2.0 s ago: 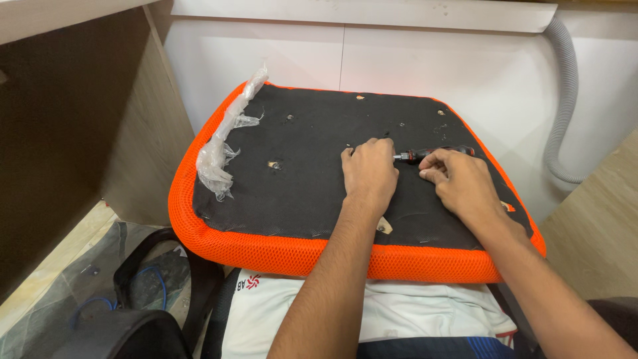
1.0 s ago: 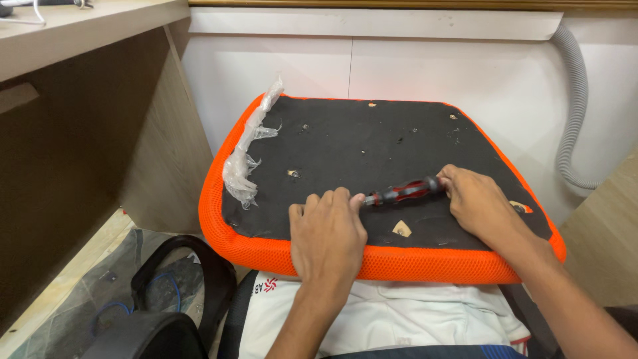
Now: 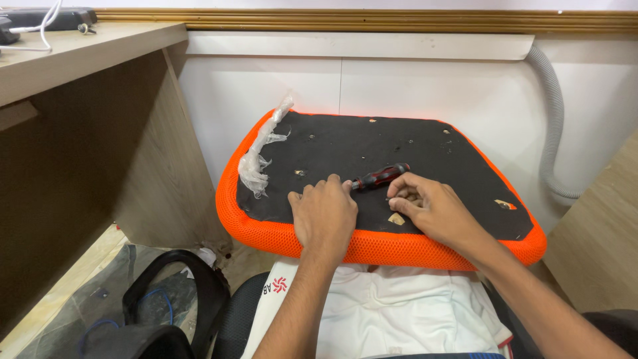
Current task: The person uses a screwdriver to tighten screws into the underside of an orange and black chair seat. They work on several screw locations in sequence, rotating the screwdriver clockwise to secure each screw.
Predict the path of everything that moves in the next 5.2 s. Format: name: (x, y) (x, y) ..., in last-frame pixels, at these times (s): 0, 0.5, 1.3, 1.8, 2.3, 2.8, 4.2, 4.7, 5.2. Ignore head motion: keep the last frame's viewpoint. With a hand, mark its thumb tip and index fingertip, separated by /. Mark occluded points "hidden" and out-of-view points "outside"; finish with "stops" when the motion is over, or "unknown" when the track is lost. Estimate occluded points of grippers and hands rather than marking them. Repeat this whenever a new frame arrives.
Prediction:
red and black screwdriver: (369, 181) (382, 181) (370, 178) (369, 176) (368, 177) (375, 198) (363, 172) (369, 119) (417, 128)
small dark screw: (389, 199) hidden hidden (391, 217) (395, 217) hidden hidden (390, 208) (390, 208)
left hand: (348, 185)/(337, 197) (362, 206)/(354, 188) (350, 199)/(342, 190) (351, 195)/(345, 189) (350, 195)/(342, 190) (346, 205)/(340, 216) (342, 178)/(337, 196) (362, 154)/(370, 153) (388, 172)/(384, 169)
right hand: (390, 203)/(389, 200) (396, 210)/(389, 203) (395, 218)/(398, 211) (395, 222)/(392, 213) (383, 231)/(390, 214) (387, 223)/(396, 217) (384, 211)/(393, 212) (403, 159)/(387, 160) (405, 139)/(398, 148)

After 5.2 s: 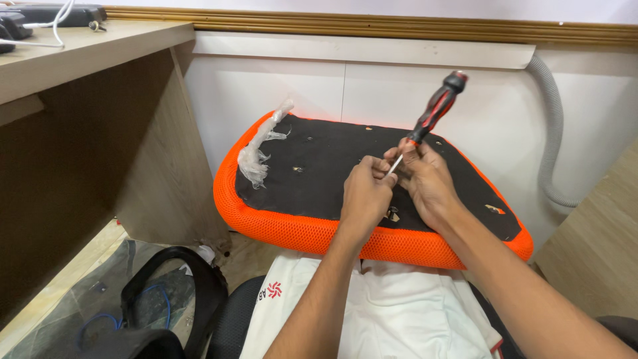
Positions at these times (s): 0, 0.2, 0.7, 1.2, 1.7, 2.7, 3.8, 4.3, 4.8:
red and black screwdriver: (421, 131) (439, 128) (434, 130) (427, 130) (418, 131) (409, 130) (400, 132) (405, 134) (443, 131)
left hand: (391, 174)/(386, 171) (373, 162)/(376, 161) (402, 223)/(393, 213) (398, 216)/(383, 194) (396, 216)/(386, 197) (397, 200)/(392, 198) (399, 197)/(396, 201) (397, 196)/(394, 199) (404, 215)/(395, 198)
right hand: (408, 142)/(401, 150) (426, 139)/(418, 151) (418, 148)/(413, 146) (411, 152)/(407, 152) (406, 153)/(399, 152) (390, 169)/(395, 170) (389, 167)/(392, 170) (393, 167)/(399, 170) (427, 150)/(416, 163)

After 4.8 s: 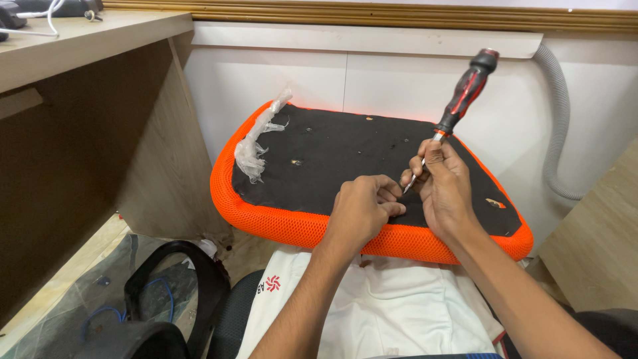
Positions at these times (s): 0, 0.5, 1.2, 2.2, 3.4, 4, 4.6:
red and black screwdriver: (447, 123) (437, 128) (431, 127) (410, 127) (398, 130) (407, 130) (418, 131)
left hand: (406, 210)/(397, 192) (397, 212)/(383, 160) (396, 214)/(382, 156) (400, 191)/(392, 193) (394, 189)/(397, 188) (401, 195)/(398, 193) (400, 198)/(395, 199)
right hand: (430, 142)/(418, 156) (418, 149)/(411, 161) (410, 154)/(407, 161) (398, 161)/(394, 165) (393, 165)/(390, 167) (394, 162)/(393, 170) (394, 162)/(403, 164)

